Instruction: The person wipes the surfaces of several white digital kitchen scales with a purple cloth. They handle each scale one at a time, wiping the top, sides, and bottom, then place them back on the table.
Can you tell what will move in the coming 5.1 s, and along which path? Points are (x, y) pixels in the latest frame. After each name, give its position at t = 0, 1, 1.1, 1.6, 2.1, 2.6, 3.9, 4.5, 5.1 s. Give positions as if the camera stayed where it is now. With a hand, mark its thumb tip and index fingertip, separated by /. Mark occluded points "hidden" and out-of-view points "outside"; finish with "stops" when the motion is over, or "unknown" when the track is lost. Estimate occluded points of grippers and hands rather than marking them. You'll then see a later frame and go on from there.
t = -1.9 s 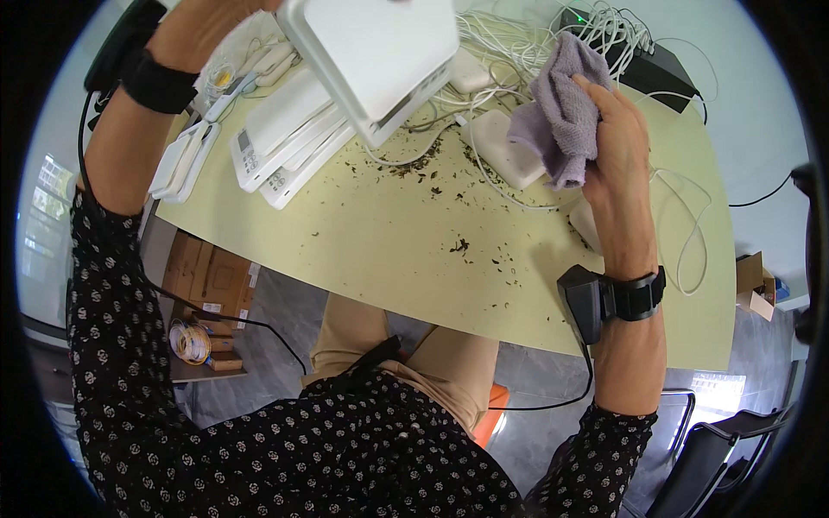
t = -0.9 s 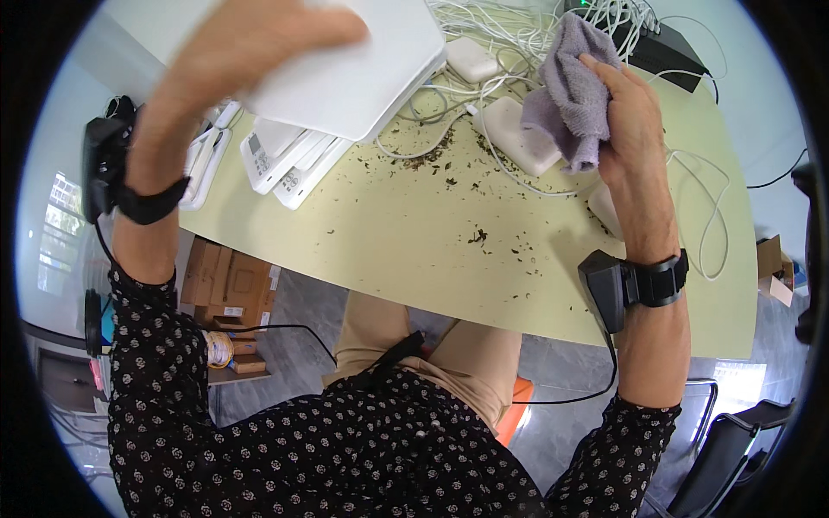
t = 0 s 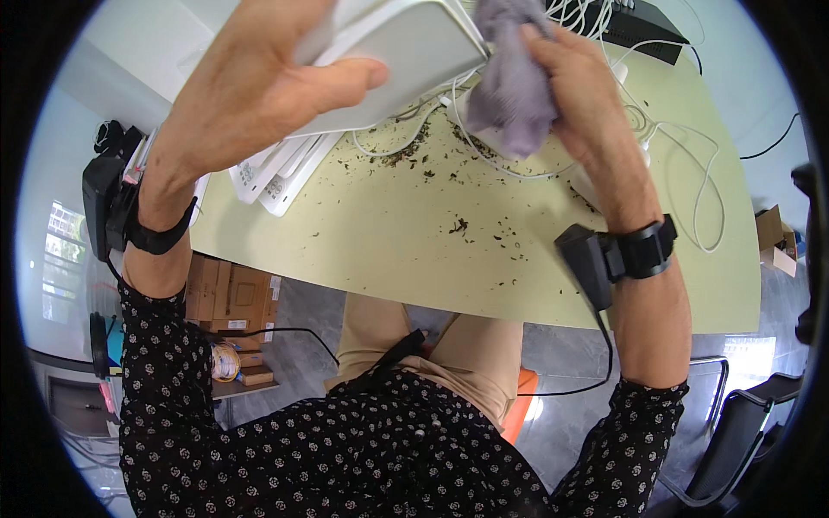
white digital kitchen scale: (386, 65) (346, 55) (355, 52) (458, 30) (457, 48) (445, 48) (463, 94) (380, 44) (400, 51)
purple cloth: (513, 80) (547, 65) (535, 82) (558, 111) (575, 110) (590, 52) (561, 73) (529, 82) (538, 71)
left hand: (365, 79)/outside (298, 37)/(302, 4) (281, 43)/(297, 24) (390, 54)/(421, 35) (371, 47)/(402, 41) (396, 52)/(428, 42) (407, 76)/(433, 71) (310, 48)/(374, 35) (336, 56)/(376, 41)
right hand: (524, 24)/(500, 27) (566, 11)/(517, 20) (559, 12)/(499, 31) (541, 18)/(518, 16) (545, 38)/(527, 15) outside (559, 12)/(518, 39) (534, 24)/(507, 44) (551, 14)/(522, 15)

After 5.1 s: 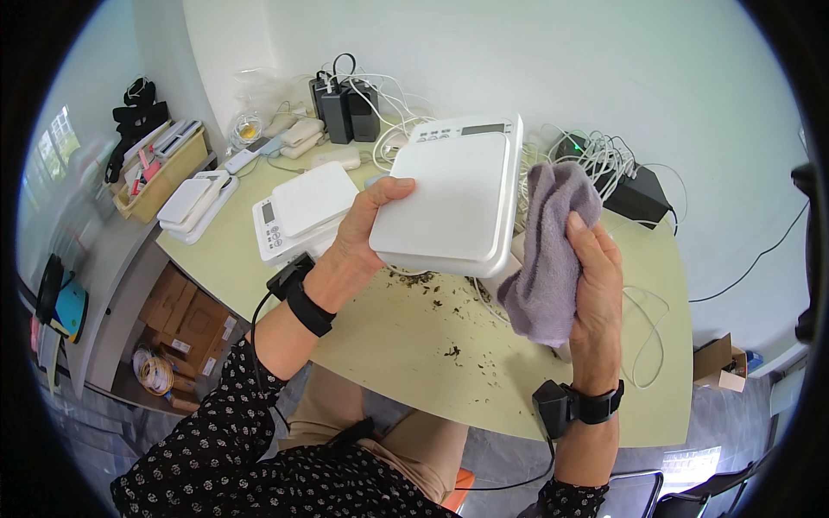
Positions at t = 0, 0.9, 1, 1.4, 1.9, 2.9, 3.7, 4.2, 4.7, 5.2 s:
white digital kitchen scale: (451, 194) (447, 190) (446, 191) (447, 192) (444, 189) (462, 203) (459, 216) (485, 265) (453, 212) (481, 269)
purple cloth: (549, 251) (535, 257) (532, 254) (537, 261) (536, 264) (541, 254) (538, 258) (581, 242) (530, 262) (582, 244)
left hand: (403, 180)/(433, 175) (410, 187)/(427, 180) (407, 183)/(427, 181) (410, 186)/(423, 180) (415, 188)/(420, 171) (436, 206)/(444, 192) (429, 207)/(444, 195) (459, 259)/(474, 242) (426, 203)/(439, 193) (458, 261)/(473, 242)
right hand: (575, 214)/(552, 201) (543, 235)/(553, 218) (537, 235)/(547, 210) (528, 247)/(543, 210) (530, 238)/(539, 223) (549, 223)/(547, 224) (539, 225)/(539, 229) (583, 214)/(578, 214) (532, 227)/(528, 223) (586, 214)/(579, 214)

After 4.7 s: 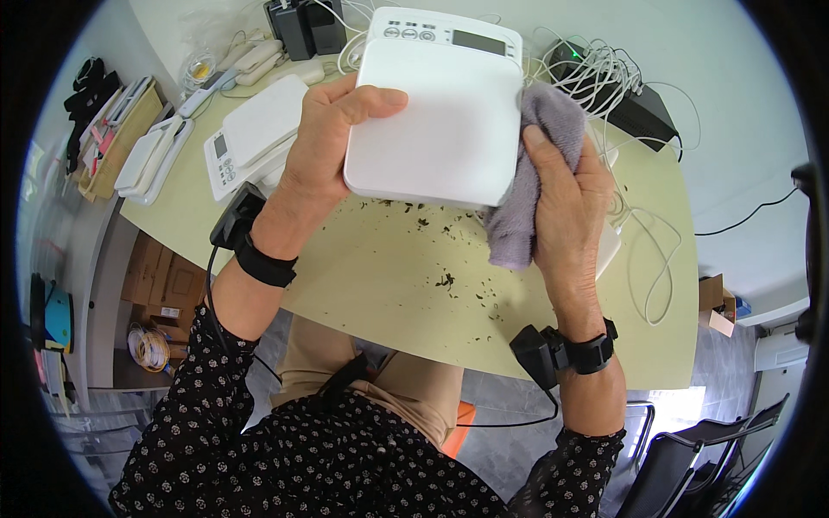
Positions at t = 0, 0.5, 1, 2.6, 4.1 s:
white digital kitchen scale: (435, 110) (475, 180) (448, 112) (463, 136) (458, 145)
purple cloth: (535, 171) (594, 155) (549, 164) (581, 146) (569, 142)
left hand: (400, 100)/(417, 89) (446, 169)/(462, 147) (414, 104)/(428, 95) (390, 68)/(415, 82) (429, 112)/(440, 112)
right hand: (538, 128)/(531, 124) (600, 120)/(589, 120) (553, 124)/(550, 124) (563, 124)/(555, 105) (566, 129)/(573, 108)

